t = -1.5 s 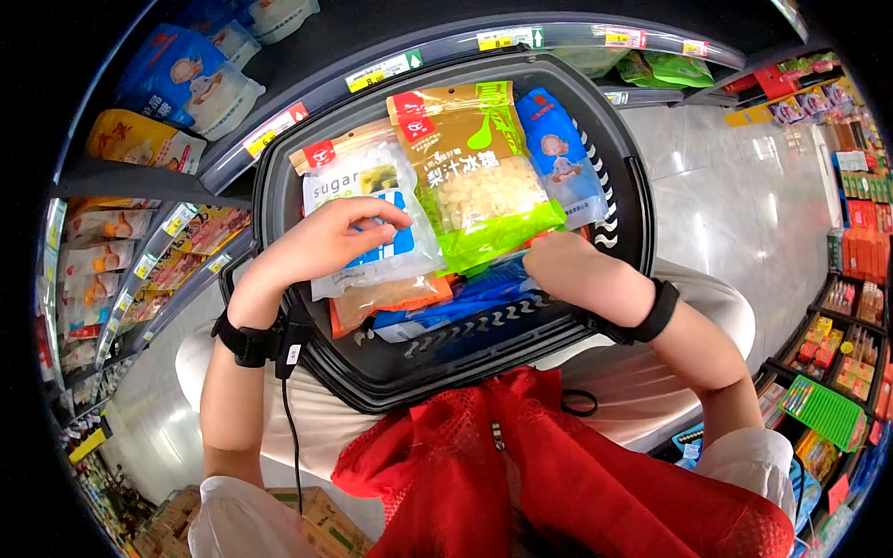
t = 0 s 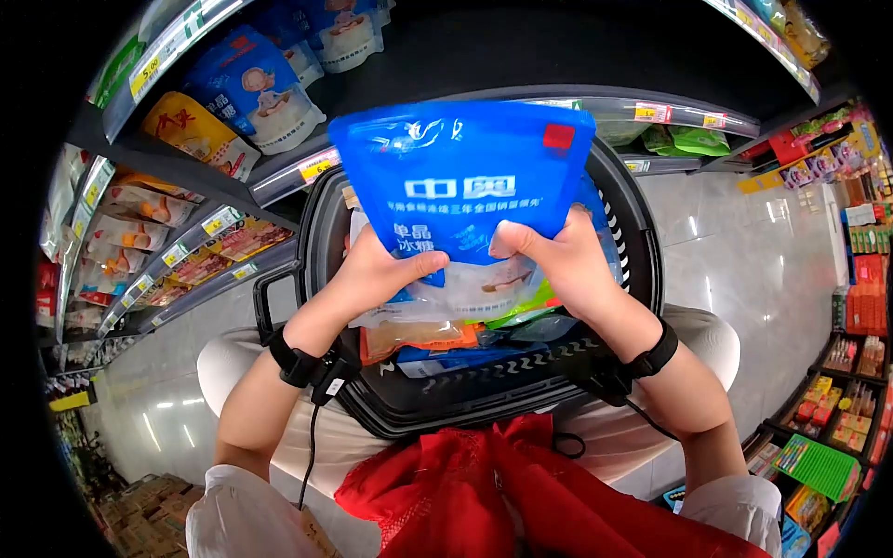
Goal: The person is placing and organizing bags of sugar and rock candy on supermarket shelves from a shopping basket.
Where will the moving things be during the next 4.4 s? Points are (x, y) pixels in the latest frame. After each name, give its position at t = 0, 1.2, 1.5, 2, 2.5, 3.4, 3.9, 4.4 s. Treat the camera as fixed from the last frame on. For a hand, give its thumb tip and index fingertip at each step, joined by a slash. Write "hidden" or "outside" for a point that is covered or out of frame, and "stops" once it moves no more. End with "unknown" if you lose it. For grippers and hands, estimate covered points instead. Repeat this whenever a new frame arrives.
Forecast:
blue rock sugar bag with large white logo: (463, 202) (451, 220) (451, 206) (450, 216) (440, 251) (478, 189) (375, 30) (341, 43)
left hand: (445, 252)/(443, 213) (442, 267)/(440, 233) (442, 265)/(441, 231) (439, 254)/(435, 220) (439, 255)/(449, 226) (405, 192)/(412, 173) (271, 142)/(300, 124) (273, 141)/(302, 122)
right hand: (502, 228)/(497, 222) (469, 273)/(464, 244) (474, 273)/(469, 235) (489, 252)/(489, 228) (505, 253)/(497, 222) (514, 212)/(508, 205) (389, 34)/(415, 34) (330, 29)/(354, 26)

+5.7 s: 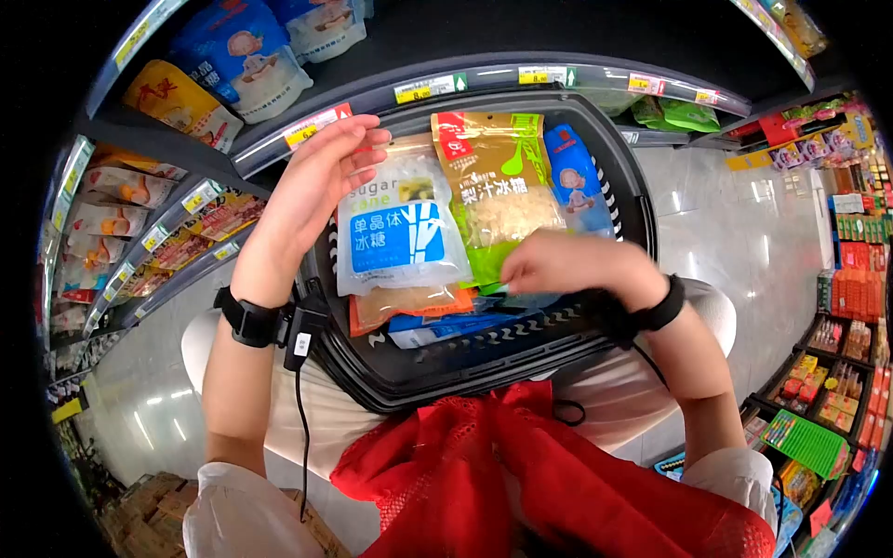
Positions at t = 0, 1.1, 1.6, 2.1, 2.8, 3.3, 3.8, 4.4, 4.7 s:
blue lump sugar bag: (449, 326) (497, 298) (515, 225) (462, 180) (453, 165) (456, 128) (472, 164) (516, 79) outside
left hand: (356, 125)/(376, 116) (470, 300)/(488, 244) (466, 247)/(468, 226) (435, 175)/(448, 178) (435, 202)/(421, 150) (436, 199)/(431, 179) (463, 240)/(463, 214) (388, 146)/(397, 87) (292, 84)/(316, 46)
right hand: (516, 287)/(519, 279) (539, 230)/(537, 220) (588, 129)/(583, 121) (516, 169)/(487, 172) (490, 208)/(489, 178) (486, 174)/(478, 159) (517, 174)/(497, 177) (533, 146)/(543, 105) (446, 40)/(462, 9)

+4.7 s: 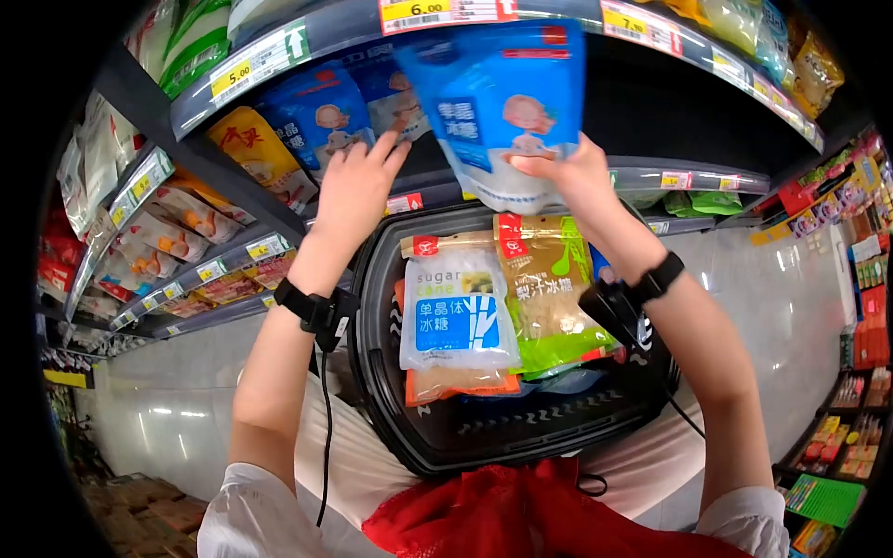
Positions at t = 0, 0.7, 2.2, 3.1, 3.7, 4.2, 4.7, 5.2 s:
blue lump sugar bag: (500, 114) (401, 96) (407, 83) (417, 97) stops
blue lump sugar bag: (321, 119) (321, 119) (336, 111) (329, 112) (339, 116) stops
left hand: (377, 171)/(401, 139) (392, 198)/(396, 188) (368, 167)/(337, 128) (380, 176)/(352, 145) (397, 183)/(390, 152) (387, 180)/(383, 146) (402, 183)/(398, 151) (394, 182)/(390, 149)
right hand: (519, 160)/(530, 127) (417, 115)/(417, 96) (406, 113)/(383, 88) (386, 128)/(384, 117) (468, 37)/(481, 40) (457, 55)/(475, 58) (463, 51)/(480, 56) (457, 44)/(475, 49)

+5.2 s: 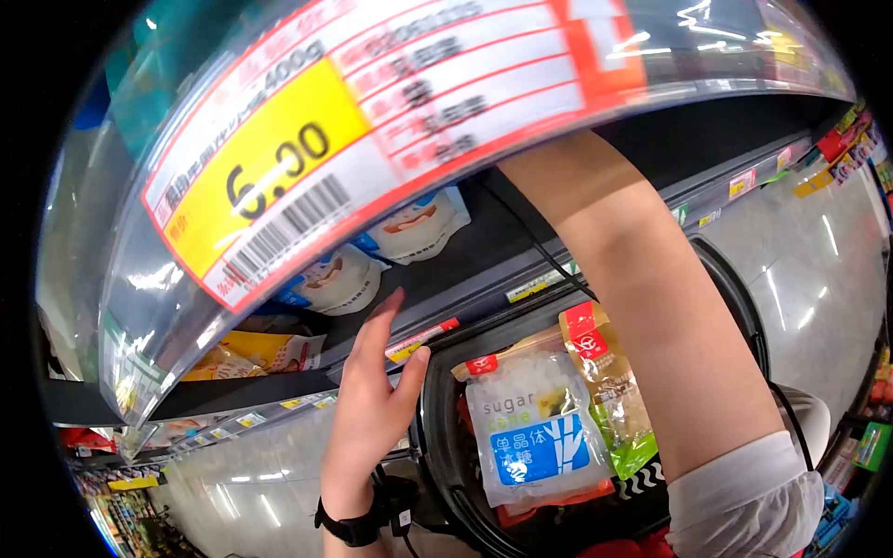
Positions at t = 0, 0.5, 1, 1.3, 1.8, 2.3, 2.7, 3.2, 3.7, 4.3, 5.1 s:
blue lump sugar bag: hidden hidden hidden hidden hidden hidden (751, 505) (767, 450) (576, 457) (678, 427) (643, 458)
left hand: (422, 349)/(397, 298) (415, 356)/(400, 308) (550, 450)/(557, 410) (614, 519)/(628, 499) (690, 448)/(694, 437) (664, 410)/(661, 406) (751, 501)/(752, 488) (617, 533)/(622, 473) (591, 479)/(644, 489) (633, 473)/(624, 420) (617, 494)/(616, 459)
right hand: (425, 65)/(451, 63) (463, 30)/(485, 31) (745, 304)/(720, 288) (684, 405)/(686, 396) (741, 370)/(740, 348) (798, 412)/(797, 381) (811, 367)/(799, 337) (817, 450)/(773, 458) (647, 482)/(616, 431) (718, 448)/(702, 412) (703, 395)/(672, 389)

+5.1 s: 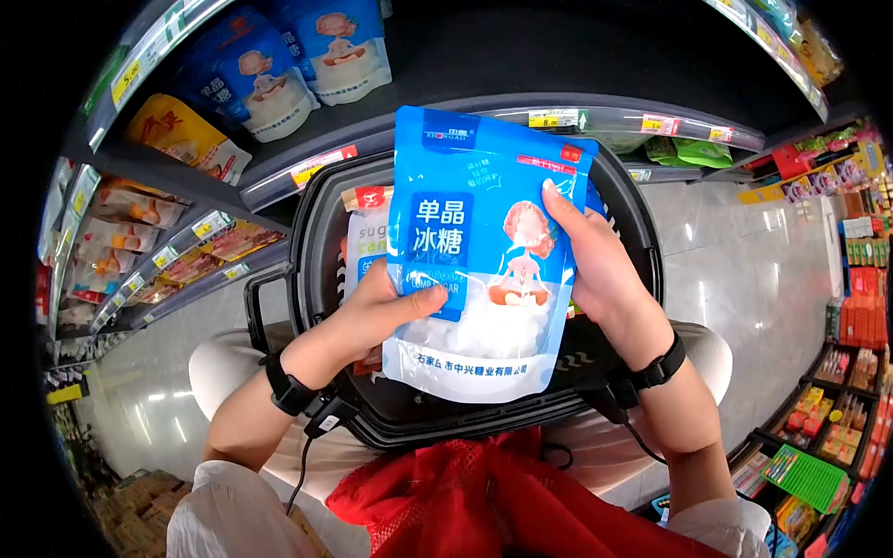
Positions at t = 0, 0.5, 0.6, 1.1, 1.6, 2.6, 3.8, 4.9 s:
blue lump sugar bag: (481, 254) (464, 239) (460, 247) (459, 269) (461, 251) (475, 231) (461, 193) (193, 178)
left hand: (448, 285)/(456, 262) (426, 240)/(437, 235) (427, 241)/(437, 238) (430, 250)/(444, 252) (434, 259)/(430, 220) (445, 259)/(456, 248) (456, 299)/(458, 245) (237, 220)/(253, 190)
right hand: (543, 183)/(518, 190) (501, 238)/(486, 223) (499, 239)/(482, 227) (498, 234)/(472, 238) (488, 259)/(491, 221) (536, 201)/(508, 194) (483, 276)/(504, 205) (281, 122)/(269, 112)

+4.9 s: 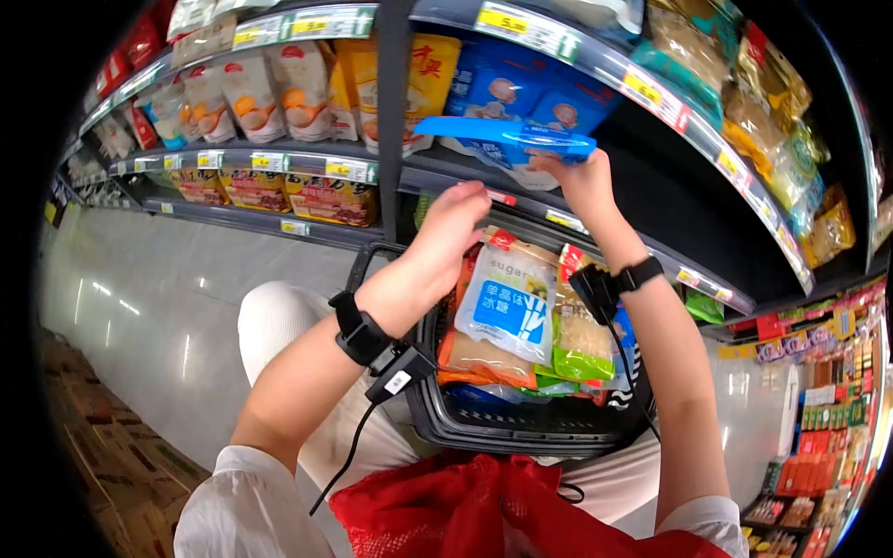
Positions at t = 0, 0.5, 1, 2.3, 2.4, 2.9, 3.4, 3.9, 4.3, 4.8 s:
blue lump sugar bag: (505, 144) (484, 113) (478, 114) (538, 131) stops
blue lump sugar bag: (625, 332) hidden hidden (630, 334) (625, 331) (634, 327) (689, 298) (609, 286) (607, 271) (614, 276)
left hand: (487, 194)/(485, 181) (420, 213)/(433, 197) (451, 220)/(464, 207) (538, 230)/(540, 226) (536, 228)/(540, 226) (532, 228)/(540, 227) (587, 261)/(582, 255) (586, 298)/(585, 278) (583, 293)/(573, 268) (581, 316)/(577, 291)
right hand: (538, 159)/(535, 146) (500, 120)/(504, 108) (489, 129)/(489, 124) (626, 330)/(631, 326) (619, 336)/(619, 332) (633, 324)/(635, 325) (700, 309)/(691, 293) (637, 293)/(626, 277) (598, 319)/(588, 293) (600, 319)/(593, 291)

